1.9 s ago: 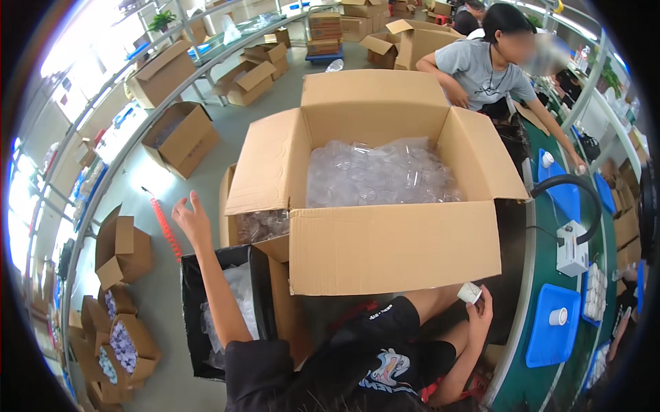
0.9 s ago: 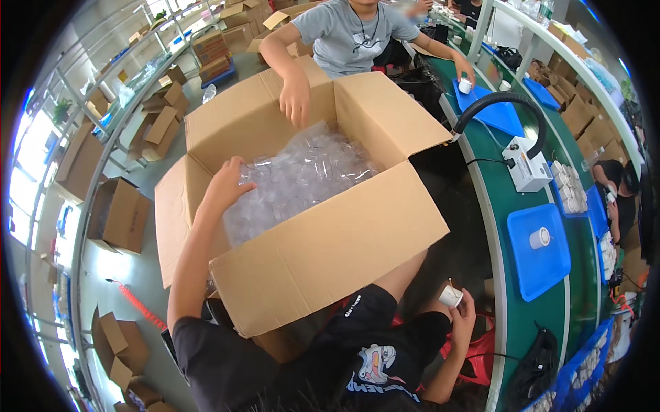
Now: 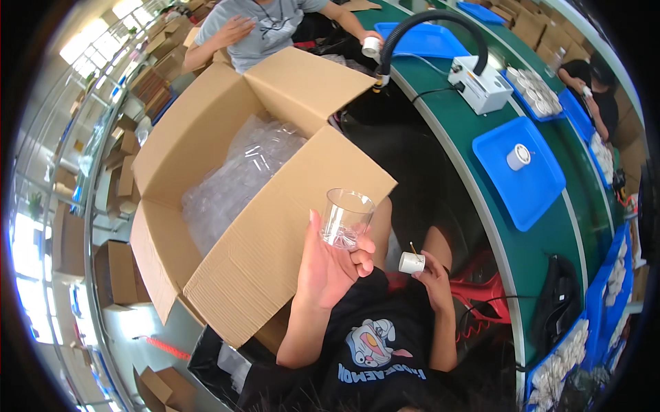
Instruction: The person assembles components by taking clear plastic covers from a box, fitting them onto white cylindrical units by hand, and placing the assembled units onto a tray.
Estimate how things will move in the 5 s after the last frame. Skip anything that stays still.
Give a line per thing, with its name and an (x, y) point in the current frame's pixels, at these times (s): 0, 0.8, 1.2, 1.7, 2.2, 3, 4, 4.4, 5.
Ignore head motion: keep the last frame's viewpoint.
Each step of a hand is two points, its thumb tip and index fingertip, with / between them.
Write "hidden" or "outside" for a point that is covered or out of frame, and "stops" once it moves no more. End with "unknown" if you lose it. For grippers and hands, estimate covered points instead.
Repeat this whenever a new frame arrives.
white cylindrical unit with wire: (411, 264) (398, 264) (423, 237) (436, 228) (438, 241) (437, 243) (410, 262) (402, 271) (440, 256)
clear plastic cover: (346, 218) (345, 216) (363, 235) (385, 252) (392, 256) (391, 260) (387, 264) (396, 272) (434, 258)
left hand: (310, 214)/(365, 223) (361, 243)/(319, 204) (364, 251)/(342, 230) (384, 274)/(368, 239) (390, 284)/(375, 234) (393, 288)/(374, 243) (383, 278)/(385, 260) (383, 280)/(383, 268) (428, 275)/(431, 239)
right hand: (418, 276)/(423, 252) (405, 275)/(408, 252) (428, 255)/(436, 228) (441, 255)/(452, 227) (444, 265)/(457, 227) (441, 266)/(453, 232) (415, 279)/(418, 249) (406, 280)/(410, 257) (458, 270)/(455, 243)

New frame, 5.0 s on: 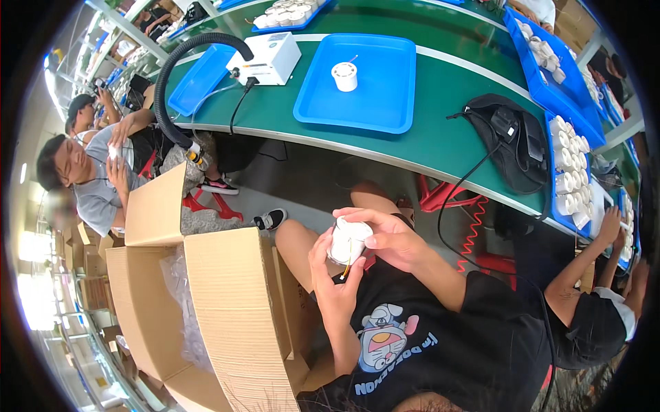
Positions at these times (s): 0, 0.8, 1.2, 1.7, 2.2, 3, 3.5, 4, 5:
white cylindrical unit with wire: (350, 240) (341, 246) (335, 250) (343, 238) (366, 246) (328, 236) (334, 238) (340, 230) (458, 31)
clear plastic cover: (345, 247) (339, 253) (333, 254) (343, 241) (366, 247) (327, 238) (333, 240) (338, 232) (457, 32)
left hand: (361, 258)/(329, 235) (360, 262)/(330, 242) (358, 261)/(328, 242) (368, 265)/(327, 242) (383, 267)/(348, 235) (304, 255)/(328, 222) (324, 255)/(324, 230) (367, 259)/(305, 235) (318, 289)/(307, 285)
right hand: (371, 239)/(347, 219) (363, 242)/(345, 227) (356, 244)/(339, 231) (360, 218)/(342, 216) (380, 206)/(356, 234) (332, 267)/(338, 216) (348, 259)/(342, 221) (364, 238)/(342, 203) (441, 47)/(452, 37)

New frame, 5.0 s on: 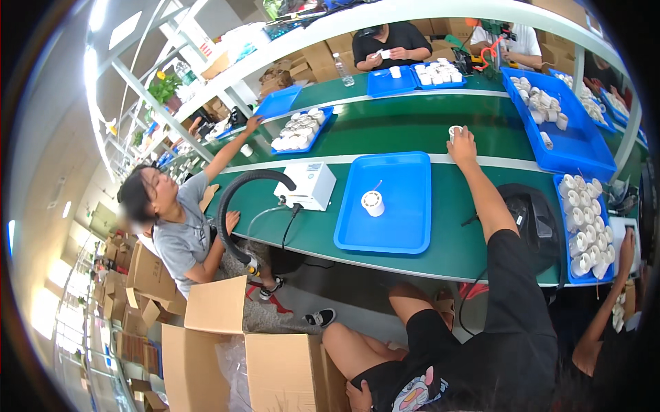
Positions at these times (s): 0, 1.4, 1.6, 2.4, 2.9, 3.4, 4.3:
white cylindrical unit with wire: (455, 134) (411, 176) stops
clear plastic cover: (455, 135) (411, 176) stops
white cylindrical unit with wire: (372, 203) (380, 188) (372, 203) (373, 202) (385, 182) (382, 210) (379, 207)
right hand: (449, 144)/(456, 129) (375, 193)/(372, 175) (369, 206)/(365, 187) (370, 205)/(369, 185) (379, 187)/(377, 168) (378, 214)/(376, 193) (379, 211)/(378, 191)

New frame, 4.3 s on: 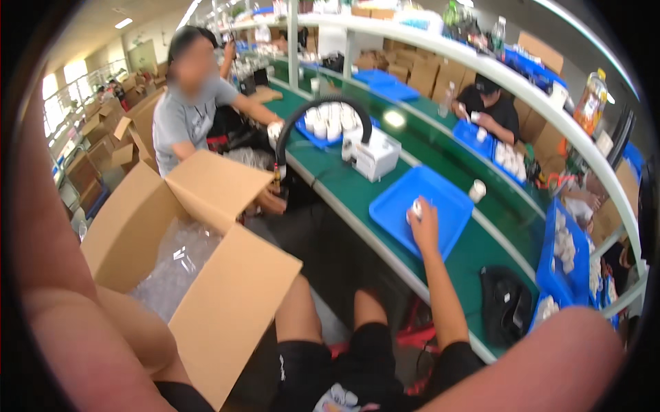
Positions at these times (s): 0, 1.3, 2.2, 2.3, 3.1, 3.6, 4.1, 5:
white cylindrical unit with wire: (416, 210) (330, 281) (350, 304) (352, 307) (335, 333) (328, 331) (327, 328) (312, 332)
clear plastic cover: hidden hidden (158, 262) (177, 272) (295, 307) (297, 325) (306, 330) (308, 332)
left hand: (103, 249)/(52, 134) (152, 302)/(147, 298) (153, 269)/(146, 253) (189, 279)/(185, 253) (292, 318)/(294, 293) (299, 343)/(308, 312) (306, 352)/(314, 316) (308, 349)/(311, 315)
right hand: (412, 213)/(422, 199) (339, 284)/(335, 255) (364, 302)/(358, 284) (364, 308)/(359, 289) (341, 342)/(334, 324) (333, 344)/(325, 326) (337, 339)/(333, 311) (323, 349)/(324, 313)

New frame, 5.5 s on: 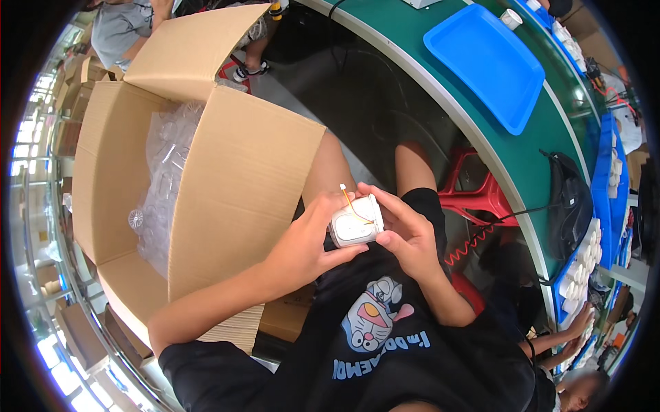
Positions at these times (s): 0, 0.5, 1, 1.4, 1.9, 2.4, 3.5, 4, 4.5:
white cylindrical unit with wire: (357, 221) (358, 221) (355, 218) (354, 217) (353, 217) (368, 216) (369, 211) (359, 218) (414, 154)
clear plastic cover: (353, 224) (355, 222) (352, 219) (350, 218) (351, 218) (366, 216) (367, 212) (358, 219) (413, 155)
left hand: (361, 250)/(354, 196) (359, 249)/(354, 194) (358, 250)/(348, 195) (358, 246)/(348, 193) (359, 244)/(343, 193) (354, 232)/(355, 191) (358, 240)/(350, 193) (356, 250)/(339, 211) (348, 239)/(343, 198)
right hand: (374, 239)/(374, 188) (382, 238)/(375, 190) (379, 235)/(372, 188) (375, 238)/(370, 187) (362, 240)/(366, 187) (377, 245)/(392, 196) (384, 243)/(397, 176) (342, 248)/(370, 184) (401, 177)/(418, 137)

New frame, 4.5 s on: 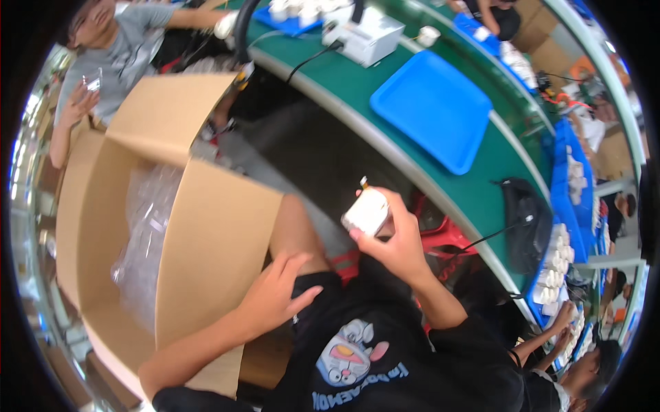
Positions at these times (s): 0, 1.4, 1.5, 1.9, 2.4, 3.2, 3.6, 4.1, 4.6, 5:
white cylindrical unit with wire: (366, 212) (502, 94) stops
clear plastic cover: (365, 213) (502, 94) stops
white cylindrical unit with wire: hidden hidden hidden hidden (324, 9) (373, 200) (387, 203) (328, 272) (315, 265) (310, 250)
clear plastic cover: hidden hidden hidden hidden hidden hidden hidden (234, 212) (268, 238) (274, 247)
left hand: (317, 291)/(308, 256) (200, 264)/(181, 244) (205, 269)/(189, 255) (213, 256)/(200, 244) (202, 236)/(205, 240) (156, 222)/(143, 203) (140, 221)/(121, 201) (246, 242)/(225, 172) (286, 260)/(268, 200) (295, 265)/(270, 211)
right hand: (357, 233)/(370, 195) (338, 61)/(335, 49) (306, 47)/(301, 30) (305, 26)/(314, 17) (298, 12)/(306, 5) (383, 204)/(385, 178) (414, 189)/(392, 174) (316, 271)/(312, 252) (305, 270)/(309, 251) (322, 262)/(311, 233)

